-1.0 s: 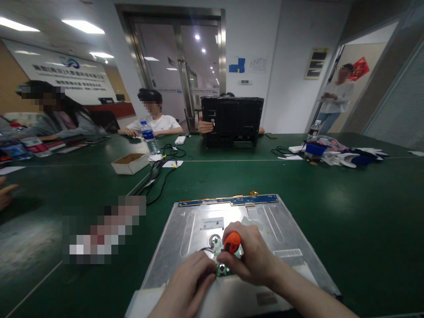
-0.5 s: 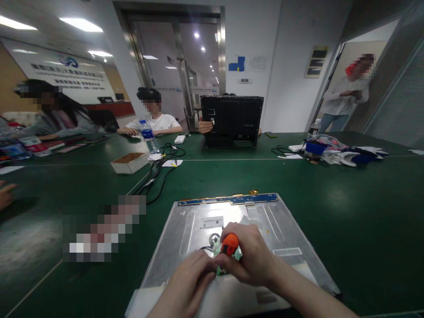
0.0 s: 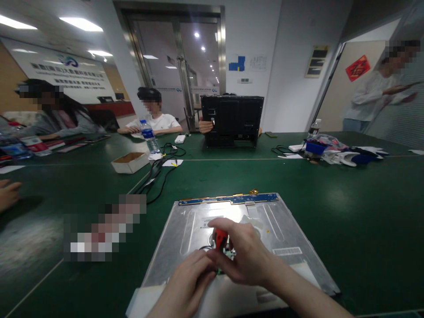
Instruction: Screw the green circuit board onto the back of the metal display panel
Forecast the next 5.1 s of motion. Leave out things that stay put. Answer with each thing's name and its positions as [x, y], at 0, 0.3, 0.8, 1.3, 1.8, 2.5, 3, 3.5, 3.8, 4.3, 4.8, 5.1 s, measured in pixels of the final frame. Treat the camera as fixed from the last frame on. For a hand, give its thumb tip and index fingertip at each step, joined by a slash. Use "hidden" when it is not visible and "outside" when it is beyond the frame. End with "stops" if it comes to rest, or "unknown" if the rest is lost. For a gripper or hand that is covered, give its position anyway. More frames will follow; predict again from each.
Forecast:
right hand: [212, 253]/[207, 228] [218, 252]/[207, 229] [211, 254]/[205, 231] [210, 257]/[208, 227] [219, 251]/[211, 226] [220, 254]/[209, 228] [220, 257]/[208, 230] [216, 257]/[210, 233] [220, 254]/[210, 231] [219, 258]/[207, 231] [215, 258]/[207, 234] [220, 255]/[209, 232]

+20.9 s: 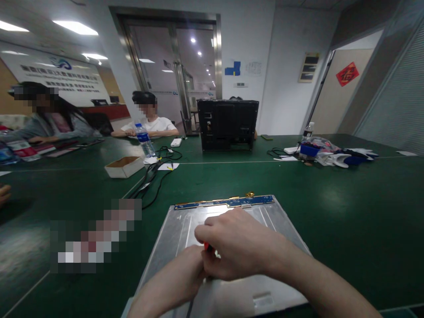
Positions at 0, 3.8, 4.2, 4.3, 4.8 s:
orange-handled screwdriver: [207, 247] [211, 258] [213, 256] [211, 255] hidden
right hand: [202, 259]/[209, 250] [210, 266]/[209, 255] [206, 264]/[211, 254] [209, 264]/[209, 253] [205, 263]/[209, 251]

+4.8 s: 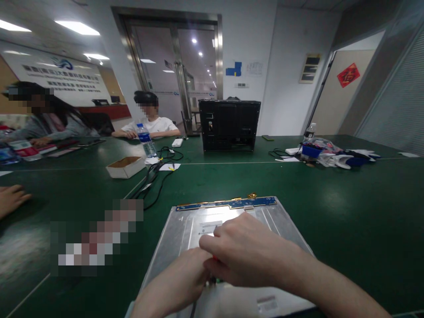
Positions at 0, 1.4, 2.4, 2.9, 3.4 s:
right hand: [208, 266]/[213, 254] [209, 275]/[211, 256] [207, 273]/[213, 254] [208, 269]/[212, 253] [207, 268]/[215, 253]

